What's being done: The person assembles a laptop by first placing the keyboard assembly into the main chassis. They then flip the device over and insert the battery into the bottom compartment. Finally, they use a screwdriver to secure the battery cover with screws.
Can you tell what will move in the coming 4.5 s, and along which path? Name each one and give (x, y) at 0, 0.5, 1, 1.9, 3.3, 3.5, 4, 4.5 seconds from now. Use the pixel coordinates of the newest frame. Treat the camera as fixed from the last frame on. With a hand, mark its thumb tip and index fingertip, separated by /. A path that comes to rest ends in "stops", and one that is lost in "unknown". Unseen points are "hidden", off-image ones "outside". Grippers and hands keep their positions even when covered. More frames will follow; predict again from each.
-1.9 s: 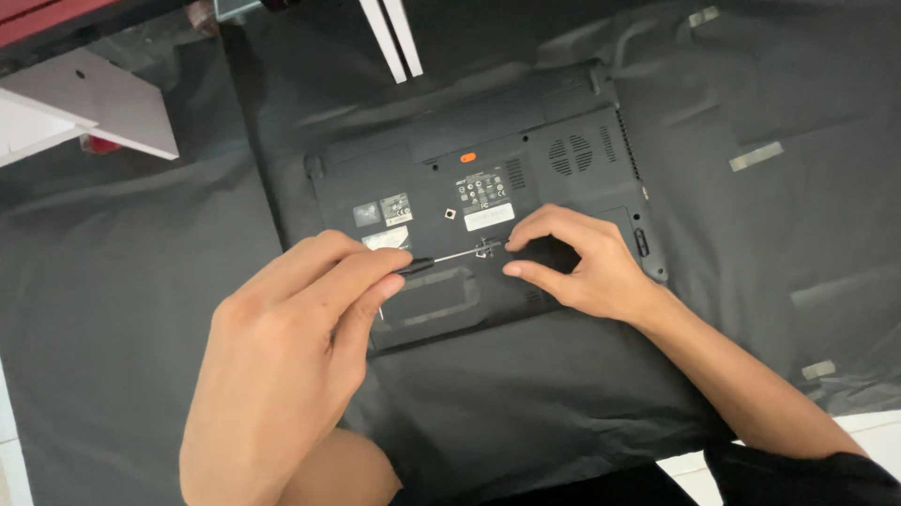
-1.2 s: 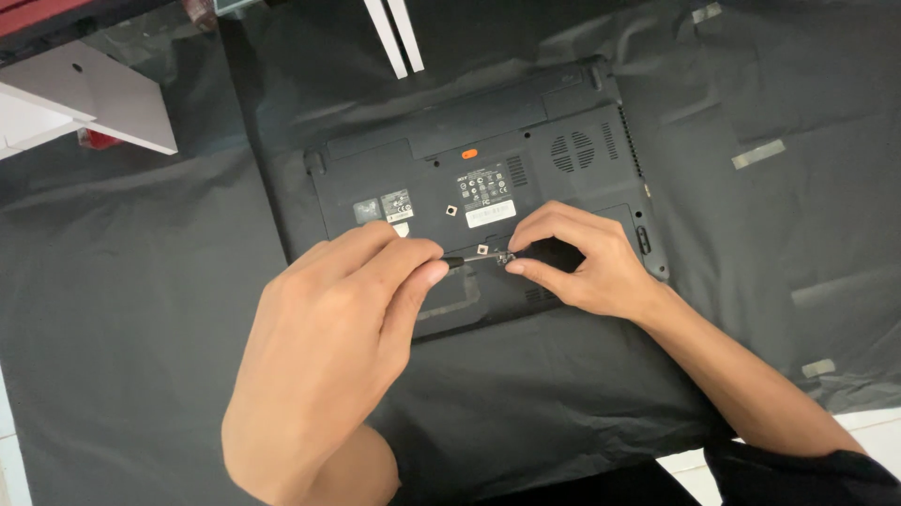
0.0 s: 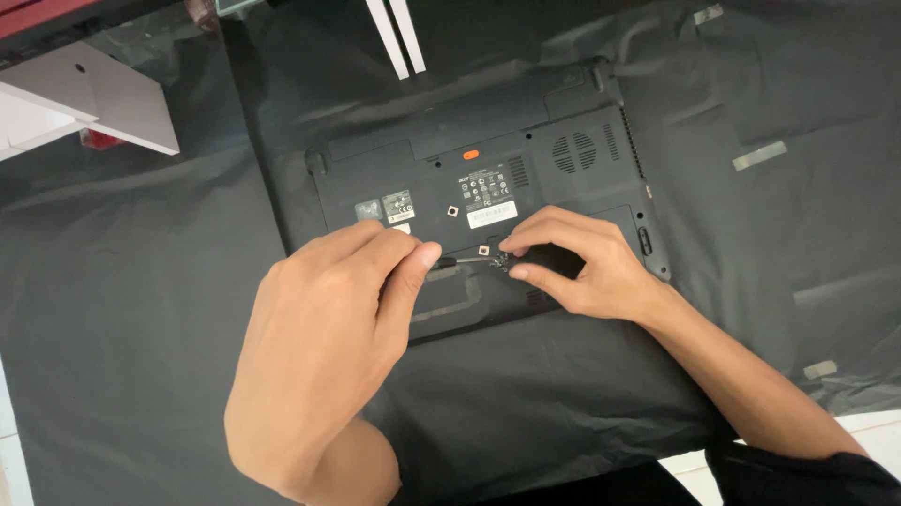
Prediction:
small black-handled screwdriver: (442, 261) (446, 263) (451, 262) (463, 263) (481, 260) (465, 256) (447, 243) (450, 238)
bunch of small screws: (503, 261) (504, 265) (503, 265) (508, 266) (523, 260) (519, 255) (537, 227) (536, 223)
left hand: (429, 251)/(403, 267) (435, 247)/(406, 267) (443, 250)/(410, 270) (458, 254)/(424, 270) (473, 256)/(440, 269) (456, 252)/(430, 261) (414, 253)/(400, 242) (429, 246)/(407, 239)
right hand: (516, 271)/(509, 247) (515, 280)/(507, 256) (517, 274)/(509, 257) (523, 271)/(515, 258) (531, 250)/(537, 248) (542, 238)/(544, 245) (570, 203)/(560, 215) (560, 209)/(552, 208)

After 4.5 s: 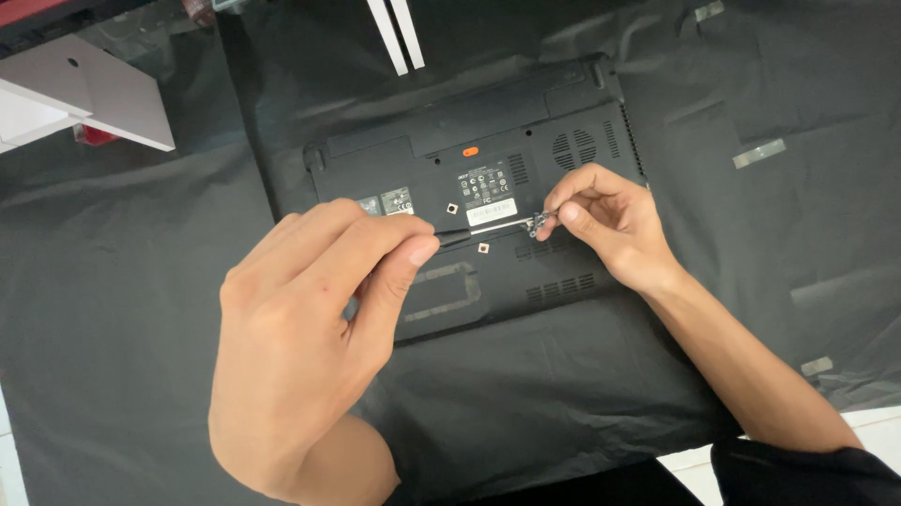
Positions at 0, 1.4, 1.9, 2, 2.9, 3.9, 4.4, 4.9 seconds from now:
bunch of small screws: (536, 222) (532, 234) (533, 240) (532, 241) (530, 241) (530, 241) (524, 243) (522, 243)
left hand: (430, 243)/(409, 236) (452, 230)/(428, 232) (430, 240)/(412, 236) (428, 237)/(407, 233) (435, 236)/(410, 233) (432, 232)/(406, 236) (445, 239)/(412, 248) (455, 240)/(424, 243)
right hand: (560, 209)/(553, 207) (543, 246)/(535, 219) (546, 242)/(538, 223) (545, 243)/(538, 224) (544, 247)/(544, 231) (536, 257)/(533, 227) (531, 252)/(529, 236) (530, 248)/(523, 235)

